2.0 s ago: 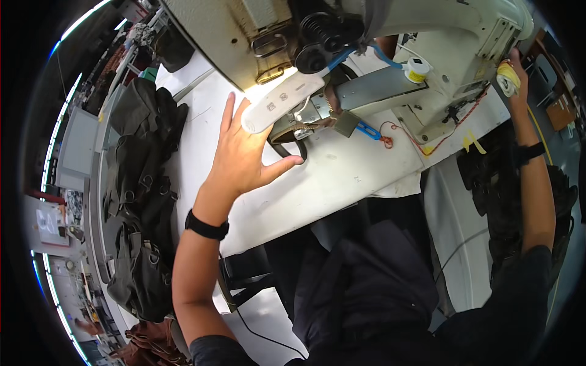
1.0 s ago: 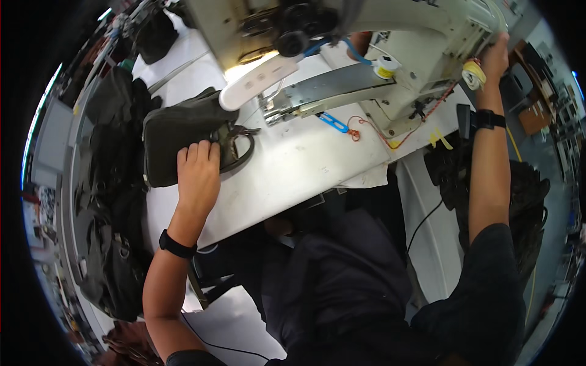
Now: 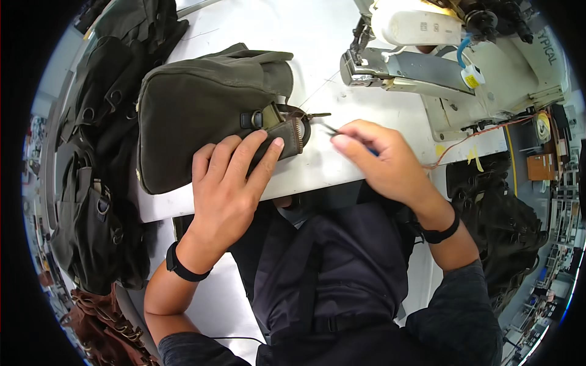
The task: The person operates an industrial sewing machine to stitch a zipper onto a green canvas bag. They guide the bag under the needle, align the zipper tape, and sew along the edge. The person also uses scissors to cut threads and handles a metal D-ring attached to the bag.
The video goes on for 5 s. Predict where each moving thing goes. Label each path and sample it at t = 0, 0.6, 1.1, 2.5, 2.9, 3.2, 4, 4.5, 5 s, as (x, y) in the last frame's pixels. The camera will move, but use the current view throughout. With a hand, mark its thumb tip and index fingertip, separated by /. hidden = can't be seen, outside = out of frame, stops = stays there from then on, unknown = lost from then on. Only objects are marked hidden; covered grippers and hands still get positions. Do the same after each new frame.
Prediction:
green canvas bag: (212, 114) (209, 109) (172, 100) (187, 130) (192, 124) (207, 127) outside outside outside
blue thread snips: (353, 140) (338, 134) (382, 120) (401, 123) (395, 121) (397, 123) (400, 133) (399, 131) (398, 125)
left hand: (251, 171)/(277, 141) (241, 170)/(267, 139) (194, 140)/(196, 90) (126, 249)/(81, 200) (149, 239)/(138, 151) (172, 231)/(152, 168) outside (262, 8)/outside (181, 57)/(170, 40)
right hand: (341, 138)/(341, 140) (315, 130)/(321, 138) (374, 121)/(382, 117) (393, 119)/(400, 115) (387, 120)/(394, 117) (389, 122)/(396, 120) (391, 132)/(400, 126) (390, 127)/(398, 123) (390, 122)/(395, 117)

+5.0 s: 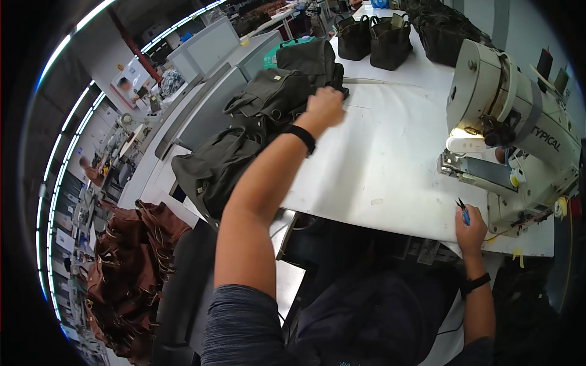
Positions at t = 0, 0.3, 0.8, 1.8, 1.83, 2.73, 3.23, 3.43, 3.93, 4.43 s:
green canvas bag: (268, 96) (264, 99) (276, 92) (362, 174) (360, 173) (348, 177) (358, 169) (360, 168) (370, 165) (373, 166)
blue thread snips: (464, 213) (457, 212) (465, 213) (474, 202) stops
left hand: (343, 117)/(337, 100) (238, 99)/(228, 106) (226, 72)/(224, 74) (339, 225)/(336, 211) (336, 223)/(335, 209) (358, 195)/(377, 203) (339, 182)/(360, 175) (334, 186)/(352, 177) (356, 188)/(375, 181) (365, 182)/(385, 177)
right hand: (459, 210)/(464, 207) (456, 209)/(461, 208) (455, 210)/(461, 208) (438, 209)/(448, 198) (426, 215)/(435, 204) (388, 233)/(397, 232) (384, 235)/(391, 233) (386, 230)/(386, 230) (409, 212)/(405, 211) (415, 208)/(410, 205)

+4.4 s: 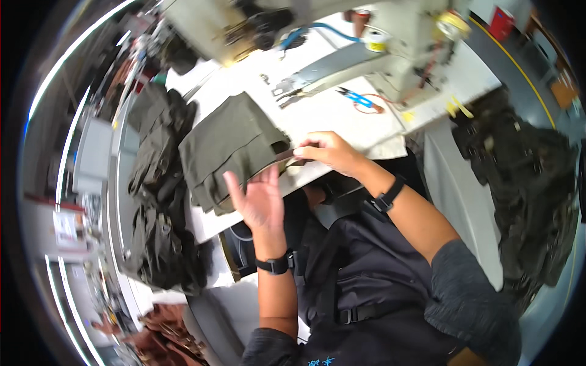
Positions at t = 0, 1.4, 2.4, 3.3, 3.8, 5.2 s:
green canvas bag: (233, 151) (229, 101) (228, 103) (231, 100) (229, 114) (239, 118)
left hand: (230, 173)/(248, 152) (237, 81)/(248, 65) (236, 77)/(251, 65) (245, 95)/(258, 84) (249, 110)/(258, 99) (263, 96)/(275, 87)
right hand: (301, 153)/(298, 153) (293, 77)/(295, 75) (279, 81)/(287, 79) (292, 75)/(299, 71) (290, 81)/(295, 77) (278, 76)/(294, 73)

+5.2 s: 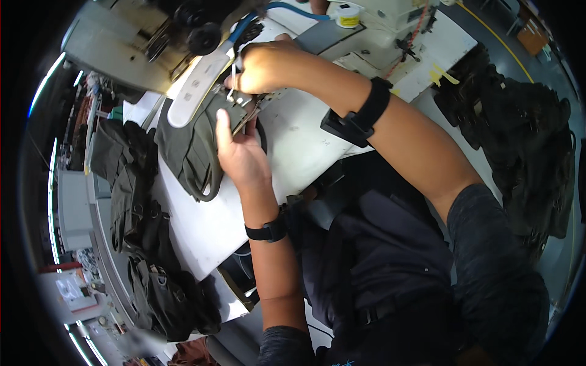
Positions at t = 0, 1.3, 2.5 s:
green canvas bag: (197, 146) (198, 133) (184, 145)
left hand: (216, 114)/(227, 98) (254, 154)/(239, 156) (228, 125)/(222, 130)
right hand: (228, 84)/(247, 75) (246, 77)/(249, 63) (242, 77)/(247, 63)

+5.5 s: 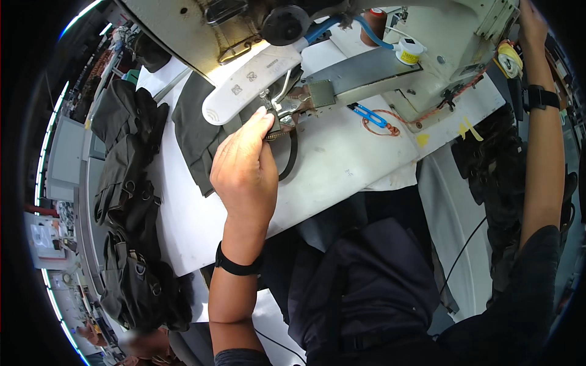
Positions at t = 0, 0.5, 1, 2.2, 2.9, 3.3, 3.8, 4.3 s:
green canvas bag: (206, 128) (212, 143) (204, 130) (206, 133) (198, 129) stops
left hand: (258, 139)/(269, 117) (257, 142)/(268, 120) (255, 139)/(266, 118) (254, 144)/(267, 113) (258, 152)/(272, 129) (255, 142)/(266, 120) (267, 133)/(272, 121) (267, 132)/(270, 121)

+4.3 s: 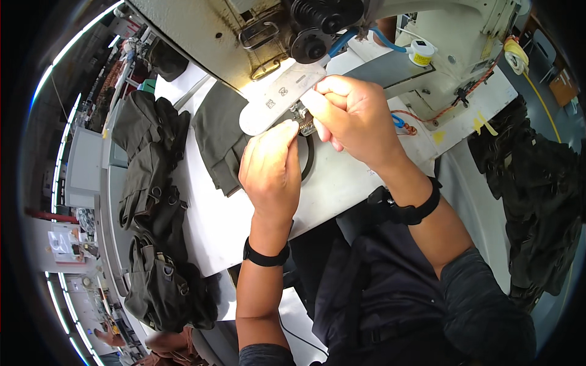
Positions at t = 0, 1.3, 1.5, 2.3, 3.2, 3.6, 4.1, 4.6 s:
green canvas bag: (223, 137) (255, 150) (256, 158) (284, 210) (293, 215) (296, 212) (301, 212) (301, 211)
left hand: (291, 137)/(294, 127) (266, 113)/(270, 94) (272, 112)/(281, 86) (275, 145)/(272, 134) (291, 124)/(294, 120) (297, 133)/(291, 110) (300, 129)/(290, 132) (276, 124)/(279, 126)
right hand: (308, 95)/(314, 116) (307, 98)/(316, 115) (305, 99)/(309, 114) (304, 103)/(309, 110) (323, 168)/(318, 169) (334, 182)/(334, 192) (330, 174)/(335, 187) (312, 129)/(316, 150)

